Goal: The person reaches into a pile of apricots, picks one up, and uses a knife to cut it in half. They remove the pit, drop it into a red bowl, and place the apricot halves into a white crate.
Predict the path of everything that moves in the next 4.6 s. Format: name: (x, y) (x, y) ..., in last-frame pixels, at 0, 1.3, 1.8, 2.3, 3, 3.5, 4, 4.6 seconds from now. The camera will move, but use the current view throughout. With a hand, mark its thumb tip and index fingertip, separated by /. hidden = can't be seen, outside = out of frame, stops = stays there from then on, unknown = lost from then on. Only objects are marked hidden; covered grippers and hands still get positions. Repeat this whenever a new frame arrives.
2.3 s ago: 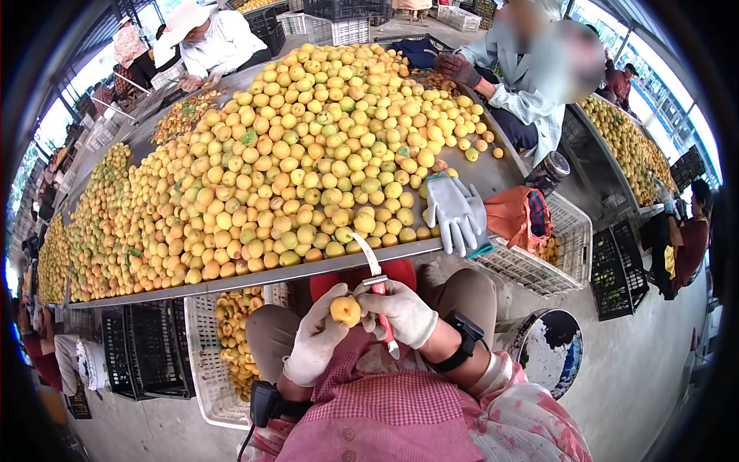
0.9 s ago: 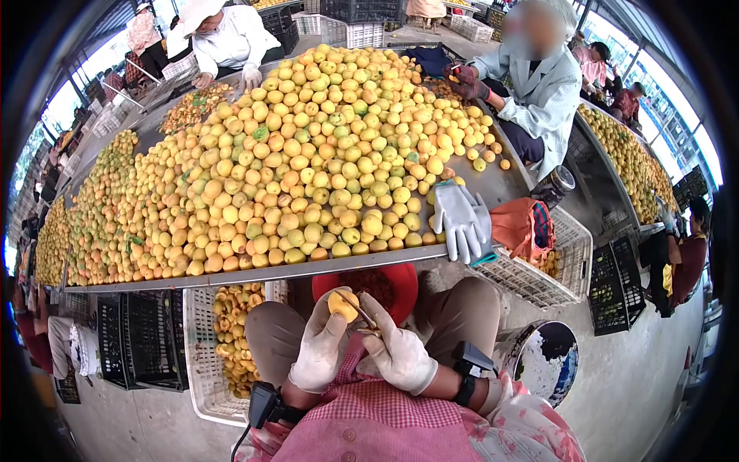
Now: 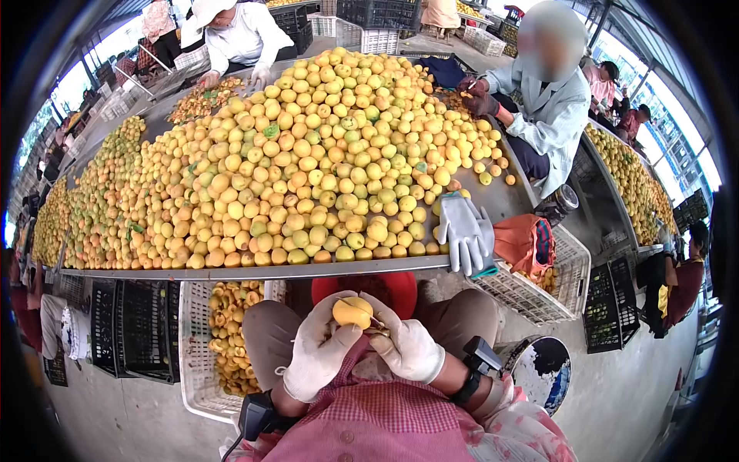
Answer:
red-handled pitting knife: (376, 323) (374, 328) (368, 332) (368, 330) (370, 335) (367, 342) (351, 325) (230, 301)
orange-yellow apricot: (352, 312) (351, 318) (346, 320) (344, 316) (349, 318) (350, 335) (338, 319) (249, 336)
left hand: (355, 323)/(359, 303) (356, 334)/(338, 294) (366, 339)/(337, 290) (360, 339)/(336, 293) (360, 330)/(346, 306) (355, 344)/(343, 326) (336, 329)/(329, 311) (250, 341)/(250, 315)
right hand: (370, 337)/(373, 286) (357, 346)/(357, 291) (352, 346)/(355, 293) (351, 343)/(360, 290) (355, 342)/(350, 288) (351, 360)/(334, 318) (334, 344)/(328, 299) (222, 308)/(200, 256)

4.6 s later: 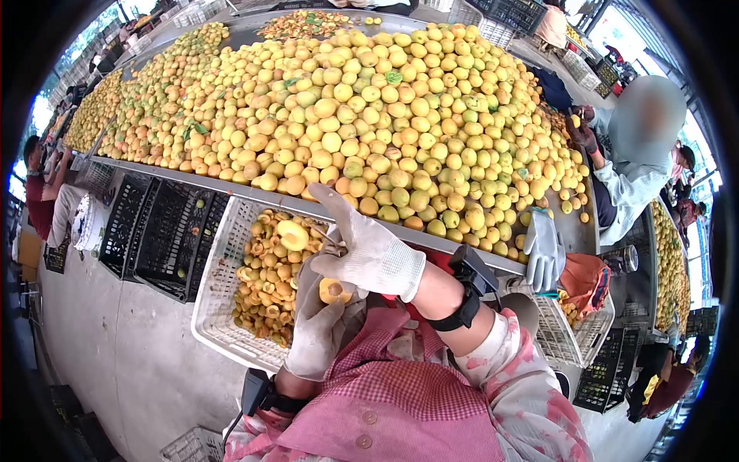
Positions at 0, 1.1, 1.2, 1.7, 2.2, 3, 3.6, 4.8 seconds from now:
red-handled pitting knife: (337, 246) (492, 264) (491, 262) (500, 283) (503, 293) (474, 286) (492, 231) (501, 302)
orange-yellow apricot: (336, 290) (403, 304) (413, 309) hidden hidden (464, 282) (288, 240) hidden
yellow apricot: hidden hidden hidden hidden hidden hidden (484, 219) (457, 287)
left hand: (338, 296)/(342, 265) (426, 311)/(419, 296) (438, 313)/(430, 298) (461, 329)/(461, 303) (452, 341)/(458, 310) (466, 286)/(464, 276) (297, 244)/(282, 232) (459, 300)/(456, 266)
right hand: (319, 250)/(318, 180) (464, 256)/(445, 227) (461, 263)/(448, 241) (469, 296)/(471, 293) (481, 321)/(473, 318) (455, 297)/(454, 270) (480, 233)/(497, 218) (486, 306)/(481, 273)

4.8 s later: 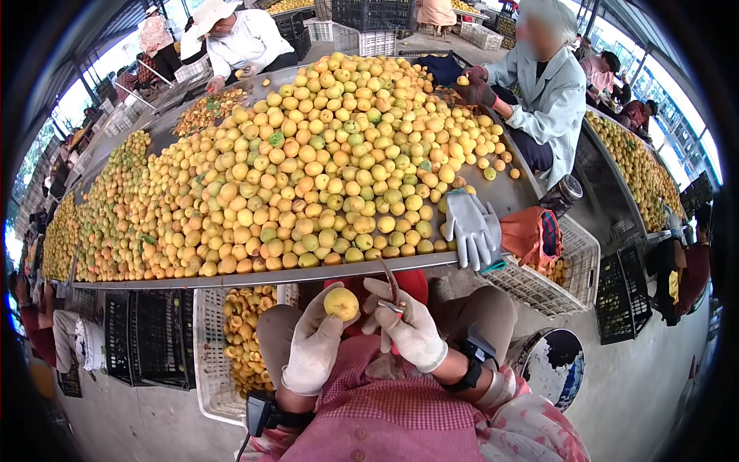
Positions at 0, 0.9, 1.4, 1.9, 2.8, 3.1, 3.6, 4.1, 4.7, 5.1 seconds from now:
red-handled pitting knife: (396, 303) (380, 337) (382, 338) (387, 337) (385, 335) (386, 336) (390, 339) (384, 341) (377, 346) (387, 350)
yellow apricot: (341, 305) (349, 318) (355, 322) (362, 320) (358, 320) (360, 320) (363, 324) (358, 328) (349, 327) (362, 335)
left hand: (336, 316)/(341, 287) (340, 329)/(351, 295) (351, 334)/(358, 301) (356, 328)/(361, 299) (367, 340)/(364, 315) (371, 337)/(356, 300) (375, 350)/(366, 317) (375, 344)/(354, 304) (367, 337)/(346, 309) (380, 345)/(363, 322)
right hand: (375, 312)/(369, 284) (380, 355)/(379, 306) (379, 357)/(382, 307) (377, 350)/(387, 298) (368, 345)/(378, 293) (372, 349)/(373, 296) (375, 351)/(374, 294) (367, 356)/(369, 300) (360, 354)/(367, 303) (369, 358)/(355, 303)

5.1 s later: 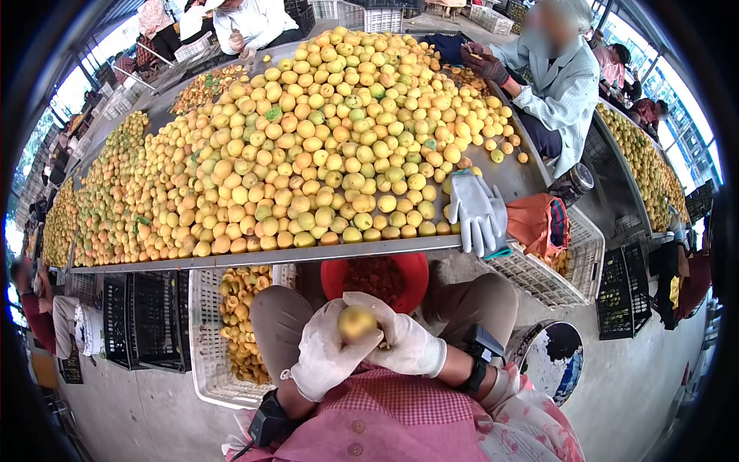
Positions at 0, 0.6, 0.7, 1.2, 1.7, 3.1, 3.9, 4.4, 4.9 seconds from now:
red-handled pitting knife: (382, 341) (379, 354) (377, 359) (373, 341) (376, 339) (377, 318) (252, 262) (295, 279) (394, 293)
yellow apricot: (357, 323) (357, 348) (357, 353) (358, 330) (345, 317) (349, 328) (275, 336) (293, 333) (335, 326)
left hand: (375, 335)/(358, 309) (372, 356)/(359, 332) (368, 363)/(357, 337) (364, 341)/(353, 321) (351, 330)/(349, 304) (345, 330)/(343, 303) (290, 345)/(281, 322) (309, 336)/(305, 319) (361, 331)/(356, 312)
right hand: (363, 348)/(349, 289) (362, 370)/(339, 333) (362, 381)/(339, 344) (358, 356)/(338, 301) (367, 347)/(352, 288) (353, 327)/(345, 297) (223, 272)/(225, 209) (257, 294)/(250, 238) (343, 301)/(324, 297)

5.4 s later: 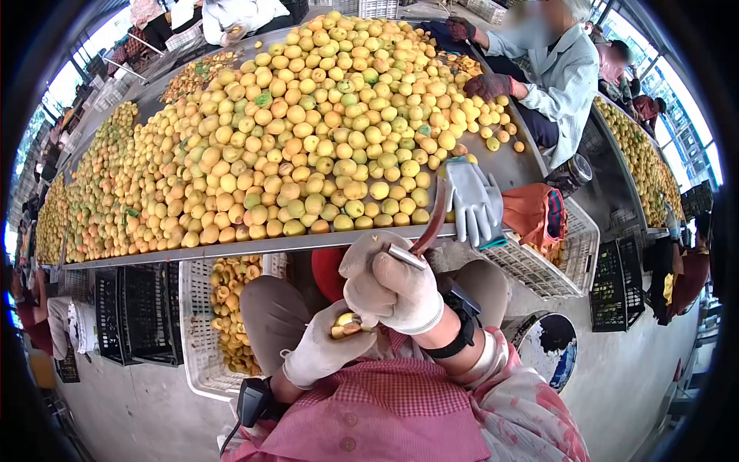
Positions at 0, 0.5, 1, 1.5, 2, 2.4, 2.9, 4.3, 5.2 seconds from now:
red-handled pitting knife: (413, 253) (407, 258) (364, 288) (365, 282) (372, 256) (312, 198) (321, 259) (362, 322) (333, 296)
yellow apricot: (346, 326) (342, 322) (343, 290) (344, 290) (244, 274) hidden hidden hidden hidden
green-yellow apricot: hidden hidden hidden hidden hidden (309, 203) (299, 265) (339, 328) (305, 315)
left hand: (374, 332)/(371, 316) (366, 341)/(361, 306) (332, 301)/(341, 272) (342, 295)/(354, 274) (253, 283)/(240, 261) (227, 293)/(213, 278) (296, 276)/(302, 250) (334, 339)/(346, 305) (319, 328)/(297, 292)
right hand: (378, 258)/(340, 273) (407, 225)/(379, 234) (346, 306)/(352, 284) (346, 304)/(352, 288) (356, 268)/(362, 259) (306, 212)/(317, 184) (302, 286)/(301, 226) (347, 339)/(346, 279) (346, 281)/(323, 314)

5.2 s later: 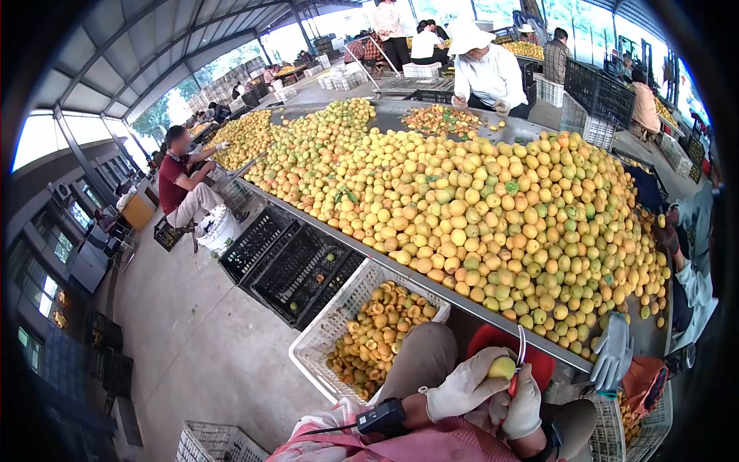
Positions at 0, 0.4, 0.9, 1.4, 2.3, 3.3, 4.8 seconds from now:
red-handled pitting knife: (517, 367) (518, 379) (530, 377) (522, 383) (524, 391) (528, 386) (531, 395)
green-yellow apricot: (501, 368) (502, 373) (500, 353) (513, 363) (520, 371) (523, 366) (520, 382)
left hand: (504, 382)/(507, 351) (501, 386)/(509, 359) (491, 355)/(505, 341) (510, 367)/(519, 348) (516, 387)/(527, 355) (525, 380)/(529, 351) (524, 397)/(522, 372)
right hand: (534, 362)/(499, 376) (533, 366)/(507, 387) (521, 395)/(527, 365) (513, 396)/(532, 363) (512, 397)/(542, 360) (516, 393)/(542, 356) (511, 402)/(531, 358)

